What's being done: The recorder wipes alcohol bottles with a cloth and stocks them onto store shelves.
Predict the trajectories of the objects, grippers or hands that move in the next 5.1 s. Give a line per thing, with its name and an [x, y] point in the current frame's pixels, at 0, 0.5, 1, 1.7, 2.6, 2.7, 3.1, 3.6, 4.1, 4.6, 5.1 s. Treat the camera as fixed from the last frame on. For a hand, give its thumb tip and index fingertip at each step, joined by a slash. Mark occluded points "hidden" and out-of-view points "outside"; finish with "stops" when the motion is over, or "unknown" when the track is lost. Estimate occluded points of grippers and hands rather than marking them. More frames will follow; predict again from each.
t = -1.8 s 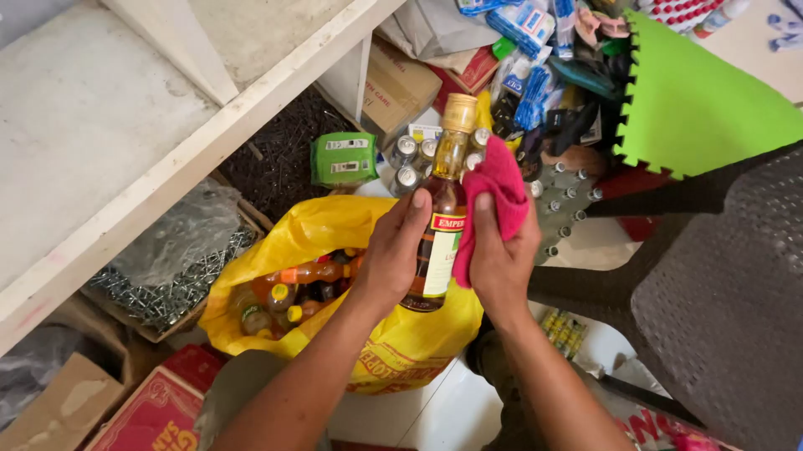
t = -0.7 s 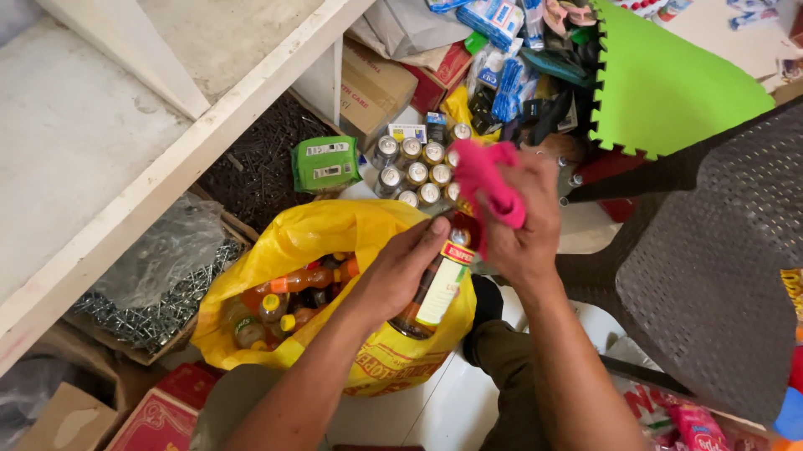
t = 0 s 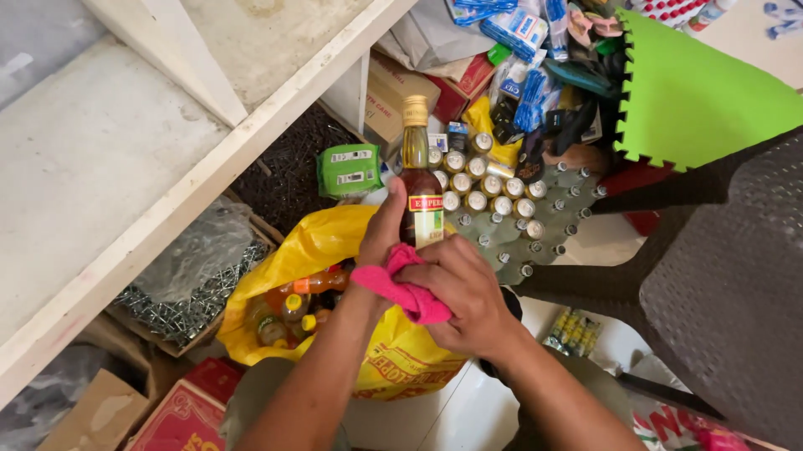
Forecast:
Emperador brandy bottle with gold cap: [422, 200] [436, 216] [397, 185] [412, 189] [439, 211] [441, 210] [461, 229] [450, 222] [466, 236] [482, 250] [470, 243]
pink cleaning cloth: [401, 286] [492, 197] [434, 245] [421, 266] [495, 206] [496, 212] [492, 203] [487, 215] [522, 180] [554, 166] [527, 173]
left hand: [406, 166]/[419, 191] [438, 207]/[448, 190] [385, 184]/[395, 171] [389, 184]/[421, 183] [404, 206]/[441, 216] [404, 207]/[441, 211] [444, 222]/[464, 223] [431, 214]/[454, 209] [453, 223]/[472, 209] [469, 239]/[491, 254] [457, 231]/[478, 234]
right hand: [405, 299]/[398, 276] [486, 195]/[479, 192] [410, 254]/[426, 244] [417, 278]/[423, 261] [479, 202]/[480, 202] [478, 213]/[482, 211] [466, 212]/[477, 195] [468, 221]/[472, 208] [499, 182]/[504, 176] [536, 165]/[539, 165] [511, 177]/[517, 172]

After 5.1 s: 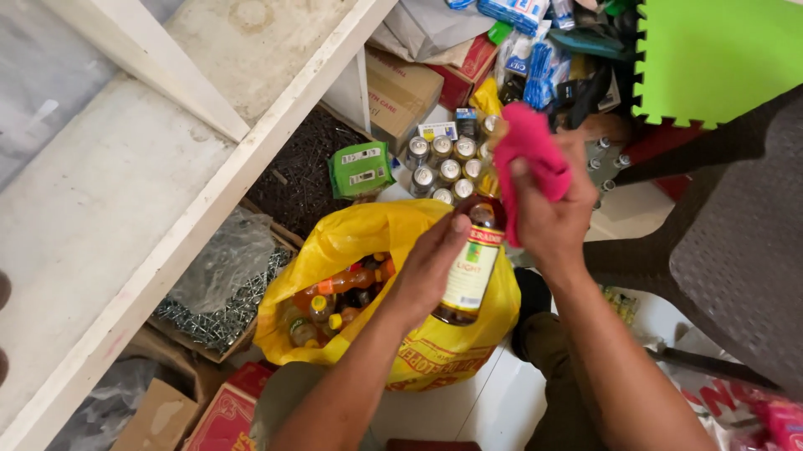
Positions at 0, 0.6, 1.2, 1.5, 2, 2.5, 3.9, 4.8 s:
Emperador brandy bottle with gold cap: [478, 232] [436, 203] [415, 194] [424, 196] [420, 190] [434, 198] [453, 218] [435, 208]
pink cleaning cloth: [528, 155] [480, 201] [462, 221] [473, 197] [480, 195] [491, 192] [488, 194] [430, 265]
left hand: [462, 221]/[486, 221] [410, 195]/[438, 200] [403, 190]/[428, 195] [412, 194]/[435, 198] [410, 185]/[424, 182] [427, 208]/[442, 206] [434, 199]/[443, 194] [398, 199]/[440, 214]
right hand: [513, 160]/[518, 155] [465, 204]/[469, 193] [445, 219]/[448, 219] [457, 193]/[462, 191] [470, 189]/[461, 195] [482, 193]/[482, 193] [478, 197]/[480, 198] [424, 276]/[442, 273]

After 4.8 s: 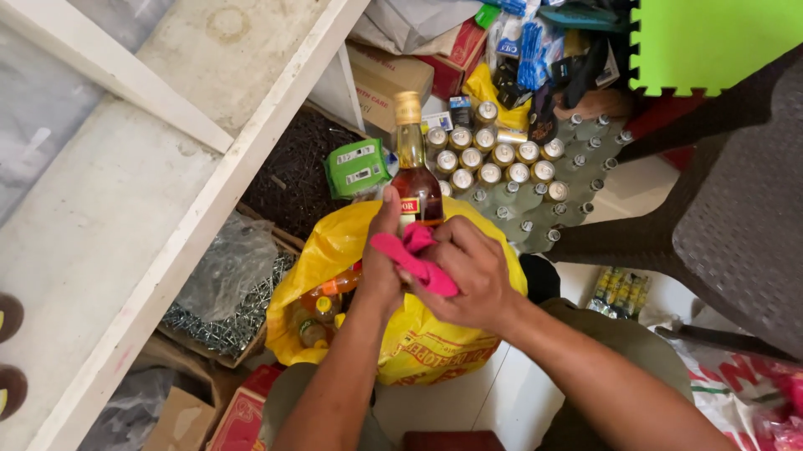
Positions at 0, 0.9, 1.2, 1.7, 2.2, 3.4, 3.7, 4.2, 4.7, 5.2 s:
Emperador brandy bottle with gold cap: [417, 200] [451, 228] [450, 227] [460, 231] [460, 234] [461, 236] [450, 226] [460, 235] stops
pink cleaning cloth: [413, 258] [468, 182] [469, 187] [482, 171] [488, 171] [484, 162] [446, 216] [488, 167] [466, 187] [464, 203]
left hand: [376, 195]/[425, 206] [426, 214]/[446, 204] [421, 204]/[440, 207] [457, 236]/[468, 222] [487, 273]/[469, 224] [484, 271]/[463, 228] [477, 256]/[453, 222] [485, 269]/[462, 223] [480, 266]/[458, 218] [489, 264]/[461, 222]
right hand: [407, 270]/[426, 265] [457, 189]/[475, 185] [459, 200]/[465, 196] [468, 176]/[479, 168] [468, 179]/[483, 174] [473, 168]/[484, 164] [440, 226]/[453, 221] [480, 166]/[489, 172] [455, 194]/[471, 192] [444, 217]/[471, 211]

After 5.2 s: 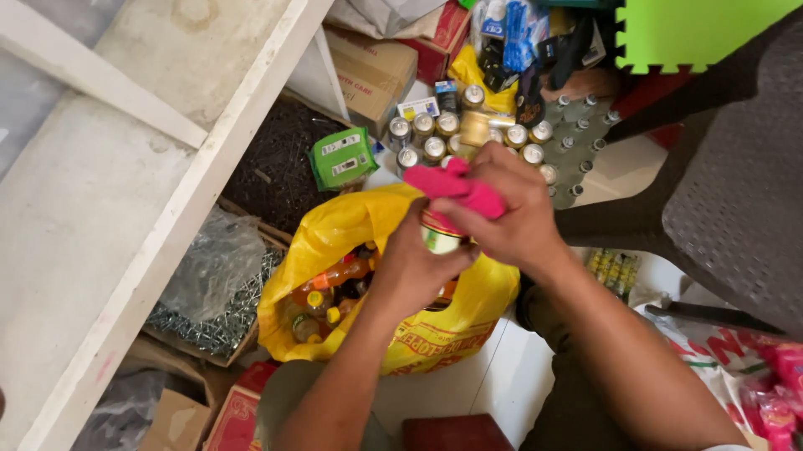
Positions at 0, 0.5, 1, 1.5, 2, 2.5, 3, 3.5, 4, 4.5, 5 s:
Emperador brandy bottle with gold cap: [448, 220] [445, 210] [442, 206] [434, 203] [444, 211] [442, 215] [440, 208] [432, 209] [437, 207] [435, 204] [458, 219]
pink cleaning cloth: [454, 190] [489, 174] [495, 168] [479, 177] [479, 201] [483, 201] [464, 196] [454, 199] [490, 191] [484, 191] [515, 126]
left hand: [481, 252]/[451, 210] [476, 246]/[455, 200] [475, 243]/[450, 192] [473, 233]/[437, 186] [475, 249]/[449, 202] [468, 255]/[449, 205] [465, 241]/[431, 195] [458, 234]/[420, 196] [467, 250]/[443, 198] [471, 241]/[434, 186] [480, 258]/[460, 204]
right hand: [434, 206]/[462, 198] [464, 181]/[488, 180] [480, 164]/[496, 168] [456, 197]/[463, 172] [464, 228]/[474, 216] [468, 221]/[481, 215] [437, 211]/[452, 204] [440, 223]/[454, 217] [463, 205]/[480, 195] [453, 210]/[471, 198] [477, 140]/[486, 123]

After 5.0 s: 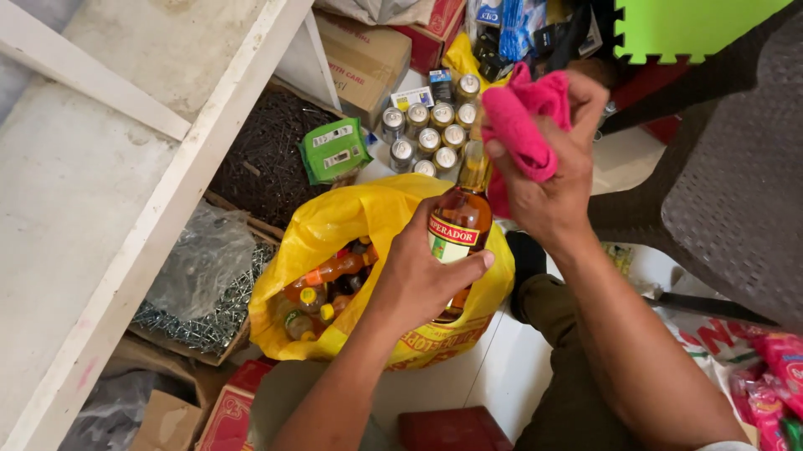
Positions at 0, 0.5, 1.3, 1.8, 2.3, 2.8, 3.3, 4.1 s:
Emperador brandy bottle with gold cap: [460, 220] [407, 188] [406, 190] [401, 184] [413, 183] [401, 185] [406, 182] [408, 179]
pink cleaning cloth: [522, 125] [425, 233] [414, 257] [414, 259] [436, 204] [436, 205] [439, 208] [462, 178]
left hand: [483, 260]/[462, 204] [374, 179]/[423, 185] [386, 176]/[394, 175] [368, 169]/[385, 172] [387, 174]/[422, 180] [365, 166]/[406, 196] [373, 166]/[420, 179] [392, 179]/[403, 147]
right hand: [482, 139]/[491, 122] [416, 266]/[418, 237] [425, 289]/[421, 254] [404, 280]/[411, 267] [431, 220]/[421, 211] [423, 220]/[425, 219] [432, 221]/[433, 219] [441, 179]/[447, 170]

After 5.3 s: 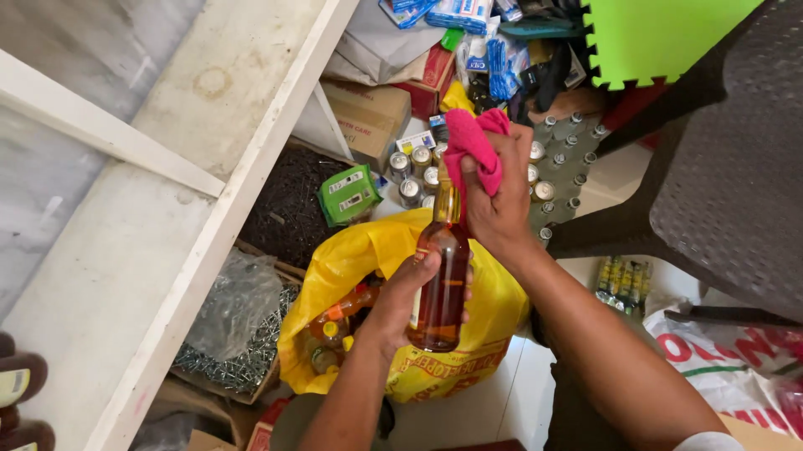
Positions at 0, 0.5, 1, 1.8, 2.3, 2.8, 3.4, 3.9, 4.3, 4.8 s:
Emperador brandy bottle with gold cap: [443, 251] [392, 217] [351, 217] [337, 223] [343, 219] [345, 221] [340, 222] [339, 221] [339, 220] [351, 218]
pink cleaning cloth: [474, 148] [416, 218] [402, 237] [417, 244] [382, 246] [387, 235] [393, 250] [392, 249] [394, 239] [397, 248]
left hand: [432, 255]/[457, 262] [383, 207]/[398, 220] [348, 202]/[364, 216] [294, 206]/[331, 201] [309, 200]/[345, 204] [313, 202]/[348, 211] [307, 202]/[344, 209] [310, 199]/[348, 207] [308, 197]/[346, 206] [323, 198]/[360, 208]
right hand: [466, 156]/[465, 143] [407, 232]/[414, 223] [395, 251]/[402, 242] [435, 210]/[418, 199] [376, 261]/[384, 238] [393, 242]/[395, 236] [400, 263]/[398, 233] [391, 254]/[386, 243] [397, 249]/[404, 249] [398, 265]/[406, 265]

